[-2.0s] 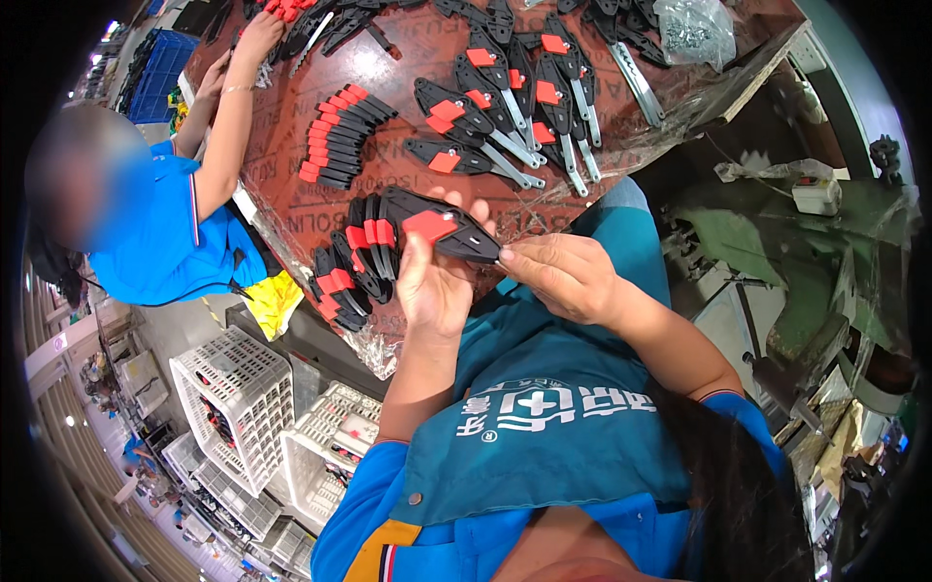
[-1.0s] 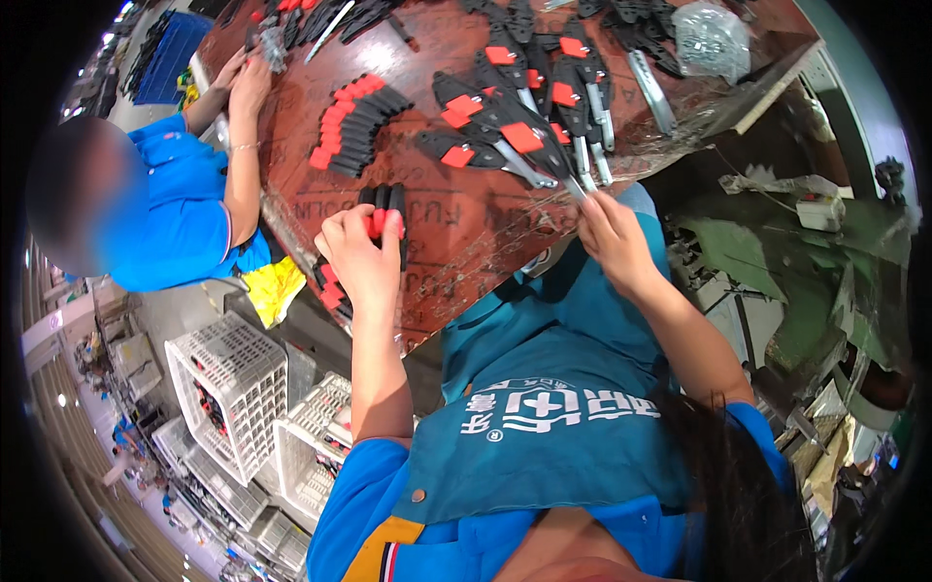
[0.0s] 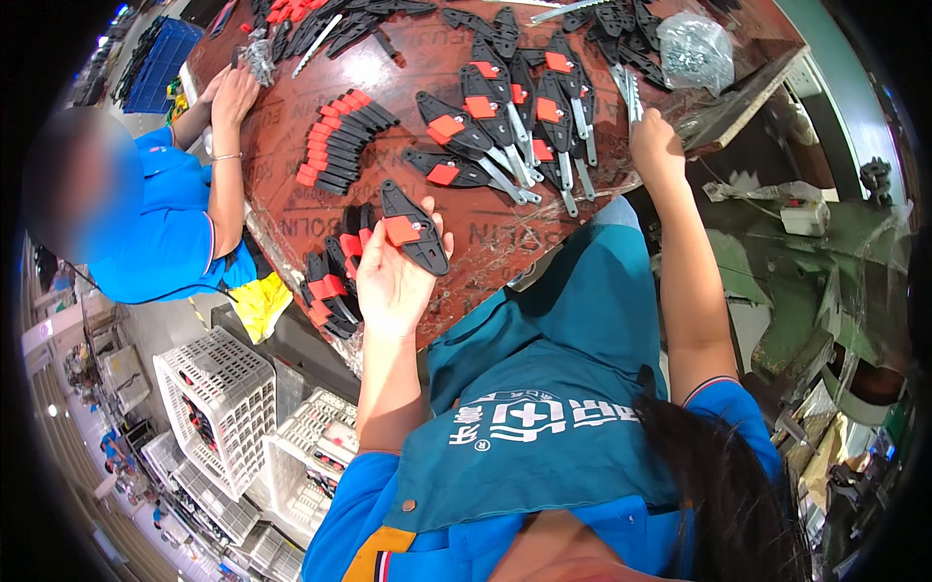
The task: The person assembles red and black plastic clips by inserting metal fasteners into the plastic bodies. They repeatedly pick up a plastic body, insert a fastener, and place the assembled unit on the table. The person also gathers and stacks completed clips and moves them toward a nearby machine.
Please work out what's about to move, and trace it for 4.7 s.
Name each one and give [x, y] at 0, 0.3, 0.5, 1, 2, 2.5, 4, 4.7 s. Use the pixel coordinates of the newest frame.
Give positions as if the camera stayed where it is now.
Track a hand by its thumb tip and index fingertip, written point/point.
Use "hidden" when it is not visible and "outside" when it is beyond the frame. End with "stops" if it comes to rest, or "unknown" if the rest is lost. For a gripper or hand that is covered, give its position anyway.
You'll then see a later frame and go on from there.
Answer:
black clip body with red tab: [414, 228] [398, 223] [398, 218] [456, 241] [490, 70] stops
notched metal strip: [631, 96] [552, 179] [503, 293] [504, 292] [516, 122] stops
black clip body with red tab: [367, 230] [367, 230] [367, 230] [367, 230] [379, 239] [417, 230] [462, 190] [446, 128]
notched metal strip: hidden [623, 117] [623, 117] [623, 117] [628, 94] [568, 175] [515, 237] [508, 171]
black clip body with red tab: hidden hidden hidden [352, 243] [352, 243] [352, 243] [352, 243] [412, 207]
left hand: [375, 228]/[404, 197] [357, 231]/[384, 196] [355, 226]/[383, 191] [416, 247]/[441, 205] [393, 237]/[374, 213] [379, 233]/[412, 199] [345, 224]/[341, 207] [407, 220]/[398, 193]
right hand: [639, 123]/[645, 127] [573, 214]/[575, 222] [526, 314]/[539, 321] [508, 287]/[518, 304] [616, 117]/[637, 118] [578, 217]/[584, 234] [533, 246]/[533, 271] [643, 113]/[653, 110]

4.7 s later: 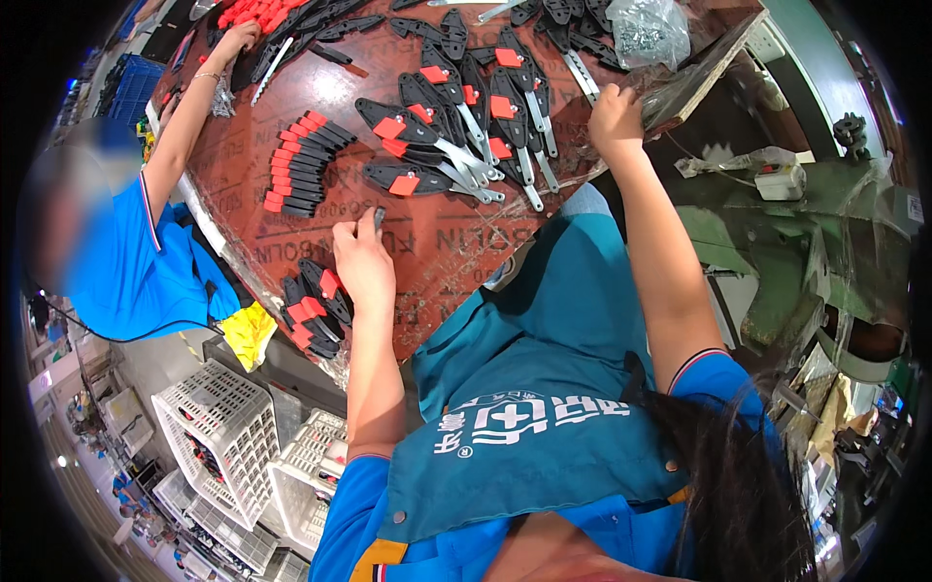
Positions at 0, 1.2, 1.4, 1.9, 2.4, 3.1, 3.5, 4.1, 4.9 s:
black clip body with red tab: [376, 223] [344, 248] [375, 252] [393, 240] [431, 92] [449, 70] stops
notched metal strip: [582, 79] [442, 276] [448, 281] [471, 283] [469, 132] stops
black clip body with red tab: hidden hidden [319, 291] [319, 291] [327, 282] [354, 262] [359, 251] [373, 265] [362, 263]
notched metal strip: hidden [570, 95] [570, 95] [570, 95] [570, 95] [570, 73] [505, 208] [485, 277] [451, 323]
left hand: [376, 235]/[364, 209] [316, 260]/[307, 223] [340, 261]/[338, 218] [342, 253]/[352, 204] [340, 277]/[303, 271] [325, 283]/[344, 226] [324, 276]/[336, 227] [346, 290]/[335, 232] [334, 289]/[351, 224]
right hand: [600, 97]/[611, 93] [509, 310]/[482, 281] [492, 310]/[475, 282] [475, 293]/[479, 273] [473, 167]/[484, 133] [567, 90]/[579, 85] [553, 182]/[563, 188] [514, 255]/[514, 266] [471, 323]/[463, 333]

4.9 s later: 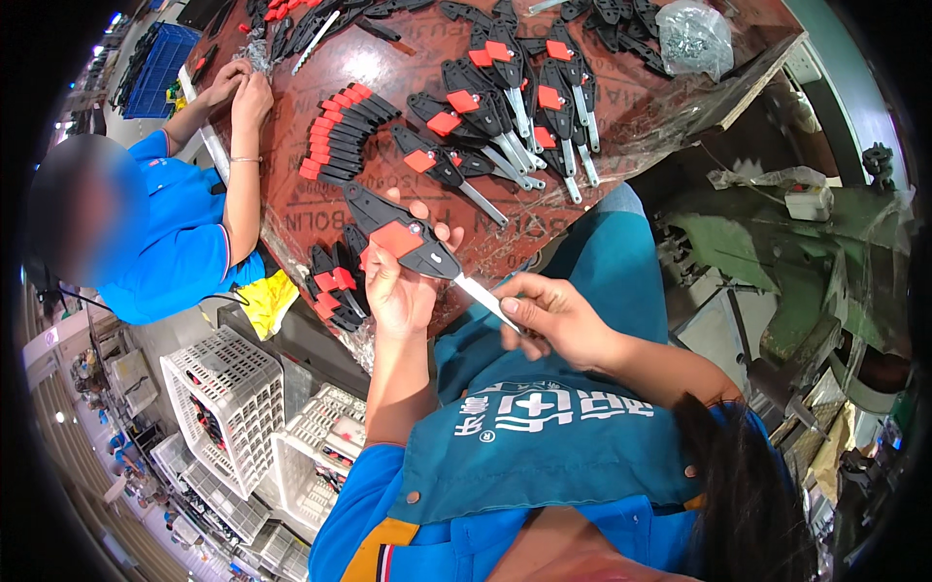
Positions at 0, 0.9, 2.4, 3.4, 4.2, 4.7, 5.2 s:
black clip body with red tab: [402, 233] [431, 230] [468, 88] stops
notched metal strip: [488, 301] [492, 291] [502, 150] stops
black clip body with red tab: [357, 247] [357, 247] [396, 228] [352, 263] [398, 304] [424, 343] [406, 343]
notched metal strip: hidden hidden [545, 10] [442, 173] [463, 379] [486, 393] [502, 369]
notched metal strip: hidden hidden hidden [460, 237] [423, 298] stops
left hand: [370, 256]/[393, 193] [390, 239]/[424, 193] [376, 249]/[393, 213] [333, 281]/[351, 228] [372, 293]/[390, 252] [390, 315]/[407, 265] [397, 321]/[396, 261]
right hand: [505, 305]/[495, 315] [491, 289]/[482, 320] [560, 5]/[559, 0] [491, 205]/[481, 201] [534, 366]/[515, 366] [533, 373]/[511, 372] [533, 332]/[517, 356]

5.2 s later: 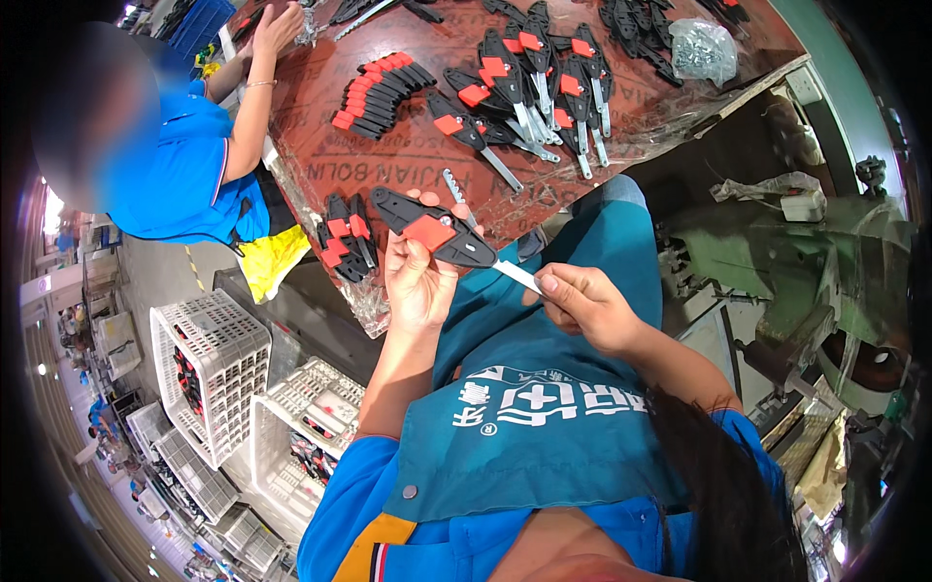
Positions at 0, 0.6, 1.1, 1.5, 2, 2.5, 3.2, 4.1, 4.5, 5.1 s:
black clip body with red tab: [433, 230] [496, 149] [486, 98] stops
notched metal strip: [520, 276] [535, 192] [548, 79] stops
black clip body with red tab: [361, 228] [361, 228] [371, 211] [389, 215] [373, 216] [419, 228] [454, 186] [452, 156] stops
notched metal strip: [456, 189] [456, 189] [454, 197] [469, 206] [448, 260] [478, 261] [503, 231] [509, 193] stops
left hand: [413, 246]/[420, 195] [353, 216]/[338, 209] [372, 219]/[361, 209] [358, 217]/[379, 186] [342, 228]/[365, 190] [387, 242]/[400, 198] [361, 209]/[376, 192] [345, 230]/[304, 235] [344, 244]/[317, 243] [338, 261]/[317, 253]
right hand: [543, 273]/[525, 300] [538, 204]/[532, 210] [470, 229]/[487, 216] [497, 244]/[505, 234] [490, 285]/[495, 312] [487, 267]/[491, 296] [509, 240]/[515, 269] [618, 107]/[634, 89] [605, 19]/[619, 10] outside

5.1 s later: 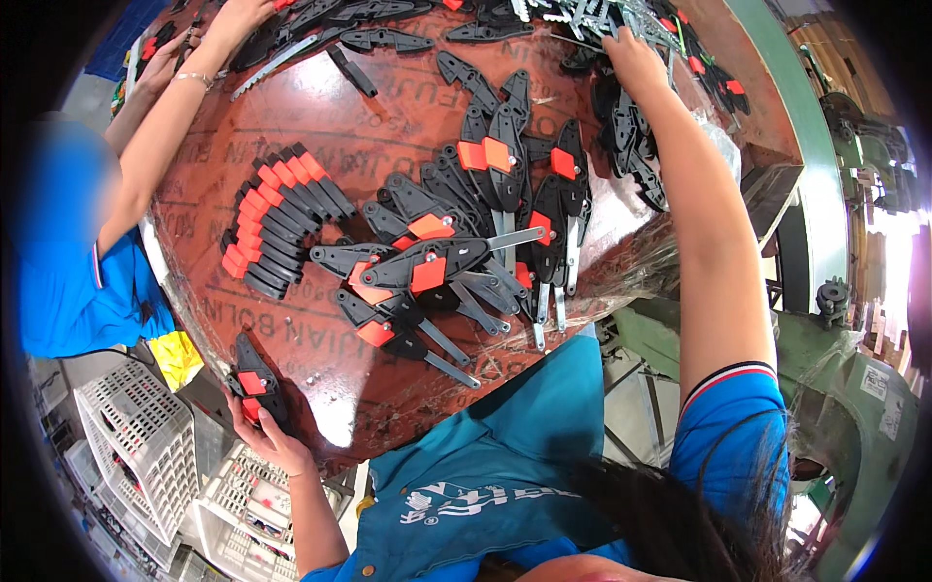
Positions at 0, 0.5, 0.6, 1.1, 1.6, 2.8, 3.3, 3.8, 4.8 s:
black clip body with red tab: [258, 377] [258, 377] [258, 377] [258, 377] [253, 345] [269, 545] outside [350, 580] outside
notched metal strip: hidden [609, 80] [482, 211] [332, 371] [364, 405] [375, 465] [395, 502] [402, 464] [338, 456]
black clip body with red tab: [253, 409] [253, 409] [253, 409] [253, 409] [253, 409] [253, 409] [253, 409] [253, 409] [263, 372]
notched metal strip: hidden hidden hidden [341, 388] [341, 388] [341, 388] [341, 388] [341, 388] [374, 426]
left hand: [258, 411]/[233, 395] [274, 384]/[246, 374] [282, 379]/[245, 372] [283, 357]/[244, 348] [270, 313]/[248, 307] [228, 450]/[228, 399] [273, 486]/[271, 426] [326, 440]/[343, 412] [270, 374]/[255, 363]
right hand: [621, 54]/[610, 43] [645, 122]/[648, 109] [575, 263]/[563, 252] [397, 396]/[382, 380] [446, 406]/[427, 400] [469, 472]/[442, 461] [436, 514]/[413, 505] [417, 481]/[397, 459] [409, 434]/[424, 425]

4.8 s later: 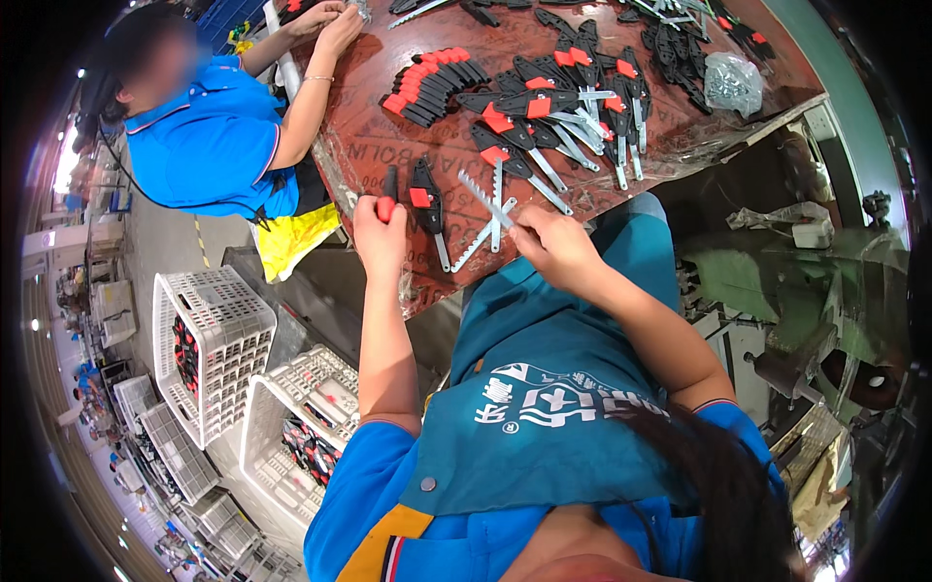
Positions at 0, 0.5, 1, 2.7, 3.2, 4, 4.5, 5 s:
black clip body with red tab: [389, 198] [403, 206] [424, 213] [438, 166] stops
notched metal strip: [488, 202] [479, 266] [488, 267] [461, 214] stops
black clip body with red tab: [366, 226] [366, 226] [366, 226] [387, 221] [400, 211] [434, 235] [395, 208] [398, 213]
notched metal strip: [497, 201] [497, 201] [497, 201] [490, 194] [472, 269] [483, 294] [429, 255] [442, 251]
notched metal strip: [482, 237] [482, 237] [482, 237] [482, 237] [482, 237] [482, 237] [528, 254] [686, 120]
left hand: [392, 206]/[381, 199] [365, 203]/[398, 177] [376, 213]/[408, 181] [357, 217]/[398, 188] [362, 218]/[393, 183] [403, 226]/[435, 203] [414, 215]/[379, 199] [426, 215]/[380, 207]
right hand: [513, 230]/[527, 233] [510, 293]/[523, 305] [498, 274]/[514, 297] [505, 229]/[513, 227] [501, 296]/[517, 311] [500, 271]/[509, 262] [524, 271]/[516, 262] [633, 111]/[649, 86]

